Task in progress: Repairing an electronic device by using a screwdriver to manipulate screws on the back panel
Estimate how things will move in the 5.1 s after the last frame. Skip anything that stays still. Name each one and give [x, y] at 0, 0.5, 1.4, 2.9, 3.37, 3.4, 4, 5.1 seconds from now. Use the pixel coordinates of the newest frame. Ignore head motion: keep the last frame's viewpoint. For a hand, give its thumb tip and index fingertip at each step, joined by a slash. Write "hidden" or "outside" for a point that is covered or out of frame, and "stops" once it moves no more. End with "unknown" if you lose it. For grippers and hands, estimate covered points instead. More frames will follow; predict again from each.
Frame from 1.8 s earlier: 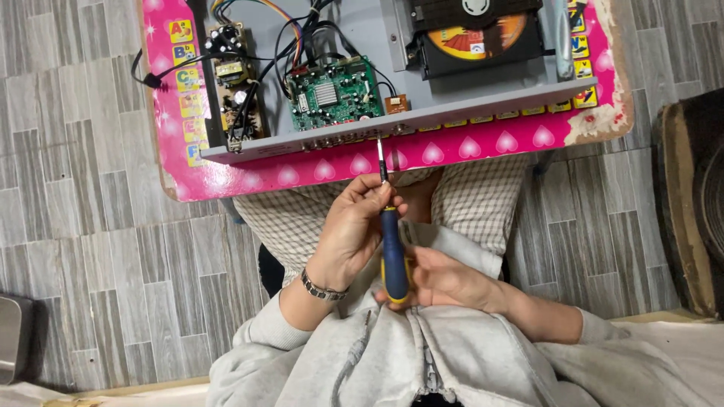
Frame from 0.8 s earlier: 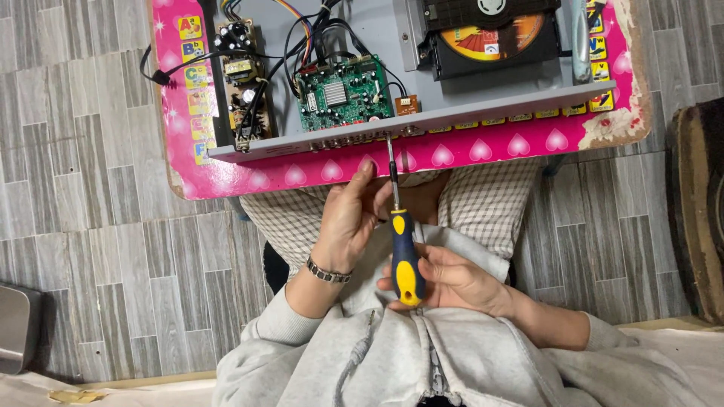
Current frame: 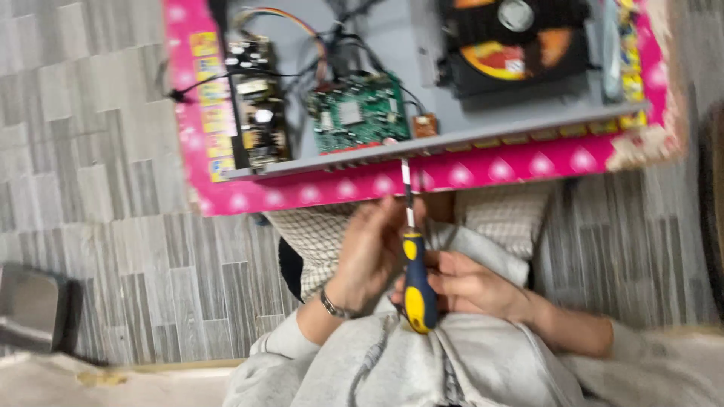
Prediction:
blue and yellow screwdriver: [414, 258] [433, 273] [429, 278] [423, 271] stops
left hand: [389, 192]/[403, 205] [428, 230]/[443, 236] [427, 231]/[428, 237] [412, 214]/[422, 215] [414, 215]/[421, 211] [415, 215]/[421, 211] [410, 231]/[405, 203] [407, 165]/[418, 161]
right hand: [426, 279]/[405, 269] [450, 287]/[422, 278] [450, 291]/[421, 276] [430, 274]/[411, 273] [429, 281]/[414, 279] [429, 277]/[413, 278] [429, 275]/[416, 275] [428, 262]/[410, 269]

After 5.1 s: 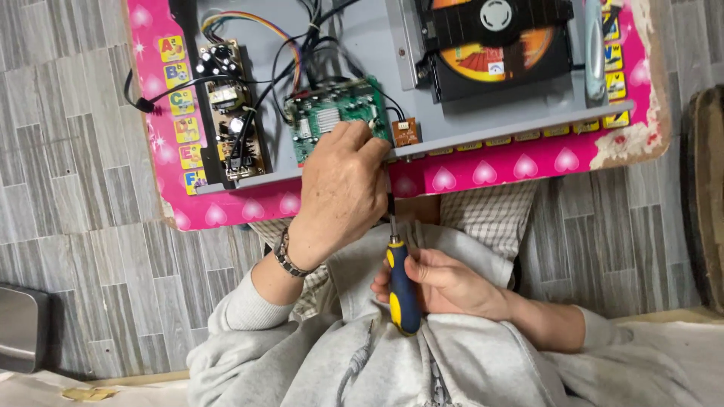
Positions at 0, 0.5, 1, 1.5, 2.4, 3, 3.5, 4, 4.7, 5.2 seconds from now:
blue and yellow screwdriver: [399, 266] [398, 269] [402, 269] [438, 252] [478, 231] [451, 240] [453, 234] [485, 233] [646, 181] [637, 175]
left hand: [375, 160]/[388, 155] [375, 165]/[385, 161] [361, 170]/[389, 146] [377, 207]/[376, 201] [408, 218]/[403, 224] [405, 193]/[400, 193] [396, 220]/[395, 216] [413, 216]/[412, 211] [361, 265]/[361, 243] [130, 219]/[141, 224]
right hand: [405, 258]/[387, 265] [409, 254]/[385, 267] [414, 254]/[386, 267] [457, 246]/[422, 252] [500, 226]/[458, 230] [465, 238]/[428, 243] [464, 236]/[428, 236] [447, 246]/[445, 228] [679, 156]/[658, 158] [665, 150]/[649, 143]

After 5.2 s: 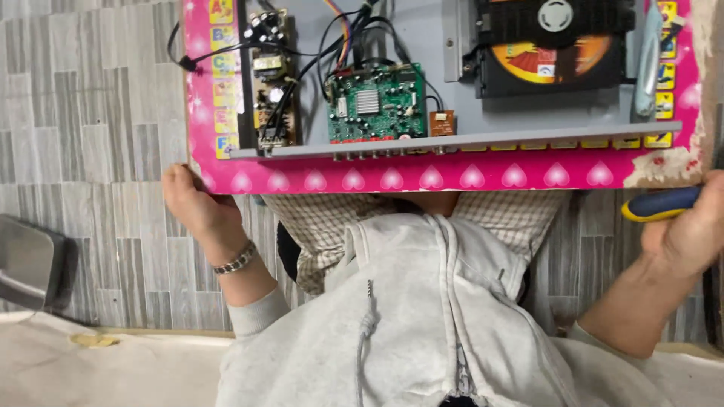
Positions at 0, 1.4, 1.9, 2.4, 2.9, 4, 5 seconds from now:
blue and yellow screwdriver: [683, 198] [473, 166] [426, 193] [421, 200] [397, 186] [359, 236] [347, 219]
open gray DVD player: [443, 63] [443, 63] [443, 63] [443, 63] [443, 63] [443, 63] [455, 48]
pink alphabet table: [450, 86] [440, 96] stops
small metal screw: hidden hidden [343, 137] [328, 133] [311, 129] [402, 162] [348, 146]
left hand: [172, 167]/[182, 174] [416, 175]/[418, 174] [329, 134]/[347, 133] [334, 150]/[347, 153] [315, 137]/[324, 130] [396, 164]/[403, 164] [344, 146]/[351, 143]
right hand: [721, 177]/[703, 167] [432, 186]/[421, 168] [435, 228]/[409, 179] [429, 226]/[401, 190] [394, 223]/[381, 171] [431, 171]/[449, 155] [466, 129]/[468, 118]

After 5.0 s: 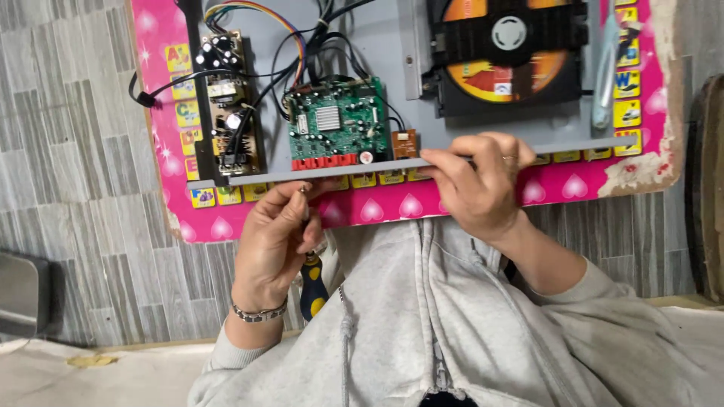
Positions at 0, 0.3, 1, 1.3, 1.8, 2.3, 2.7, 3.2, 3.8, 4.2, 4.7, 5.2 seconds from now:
blue and yellow screwdriver: [312, 266] [315, 284] [317, 288] [318, 289] [320, 239] [342, 281] [350, 288] [354, 285] [359, 279] [351, 283] [368, 281] [372, 288]
open gray DVD player: [402, 75] [401, 96] [394, 91] [394, 71] [378, 34] [392, 90] stops
small metal screw: [303, 190] [312, 202] [313, 207] [322, 208] [335, 199] [380, 207] [374, 198] [371, 187] [368, 187] hidden hidden hidden
left hand: [299, 192]/[307, 186] [307, 204]/[315, 197] [307, 211]/[315, 207] [316, 211]/[326, 209] [332, 198]/[334, 200] [370, 208]/[377, 204] [369, 204]/[377, 193] [363, 193]/[372, 193] [358, 190]/[362, 189] [356, 249]/[364, 232] [371, 252]/[380, 239] [371, 248]/[376, 248]
right hand: [421, 161]/[421, 151] [421, 161]/[431, 155] [420, 168]/[428, 161] [420, 162]/[424, 153] [416, 141]/[409, 124] [413, 165]/[416, 151] [373, 277]/[373, 275] [370, 274]/[370, 273] [363, 285]/[375, 280] [363, 276]/[376, 280] [405, 144]/[385, 123] [370, 262]/[344, 262]

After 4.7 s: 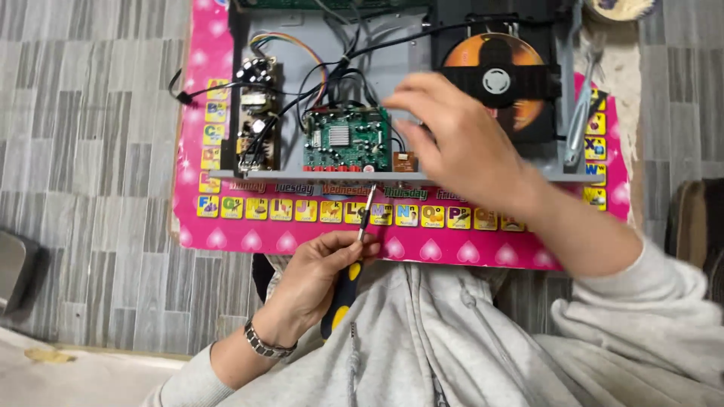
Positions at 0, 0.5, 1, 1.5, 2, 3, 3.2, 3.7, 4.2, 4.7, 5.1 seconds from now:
left hand: [357, 248]/[368, 239] [358, 246]/[362, 247] [333, 275]/[346, 261] [341, 289]/[359, 292] [353, 297]/[352, 286] [350, 275]/[345, 268] [348, 264]/[349, 265] [360, 271]/[359, 272] [366, 264]/[366, 273] [365, 254]/[365, 251] [376, 272]/[371, 245]
right hand: [405, 131]/[390, 108] [356, 242]/[330, 238] [360, 247]/[354, 245] [377, 173]/[355, 158] [398, 126]/[372, 104] [397, 125]/[371, 103] [394, 126]/[369, 106] stops

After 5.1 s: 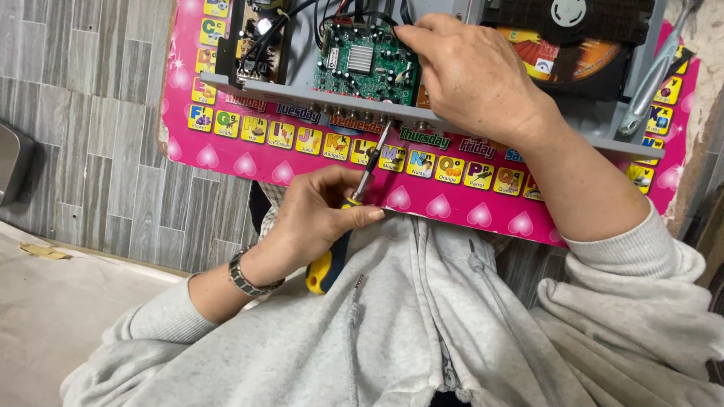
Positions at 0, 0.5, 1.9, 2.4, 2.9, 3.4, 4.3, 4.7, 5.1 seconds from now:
left hand: [378, 219]/[378, 190] [368, 215]/[373, 193] [371, 186]/[367, 175] [313, 251]/[337, 250] [345, 251]/[357, 240] [345, 234]/[365, 234] [355, 224]/[360, 223] [364, 210]/[377, 217] [359, 193]/[384, 210]
right hand: [431, 60]/[406, 28] [430, 62]/[405, 33] [359, 166]/[366, 167] [357, 170]/[359, 153] [417, 55]/outside [418, 50]/outside [413, 57]/[393, 11] stops

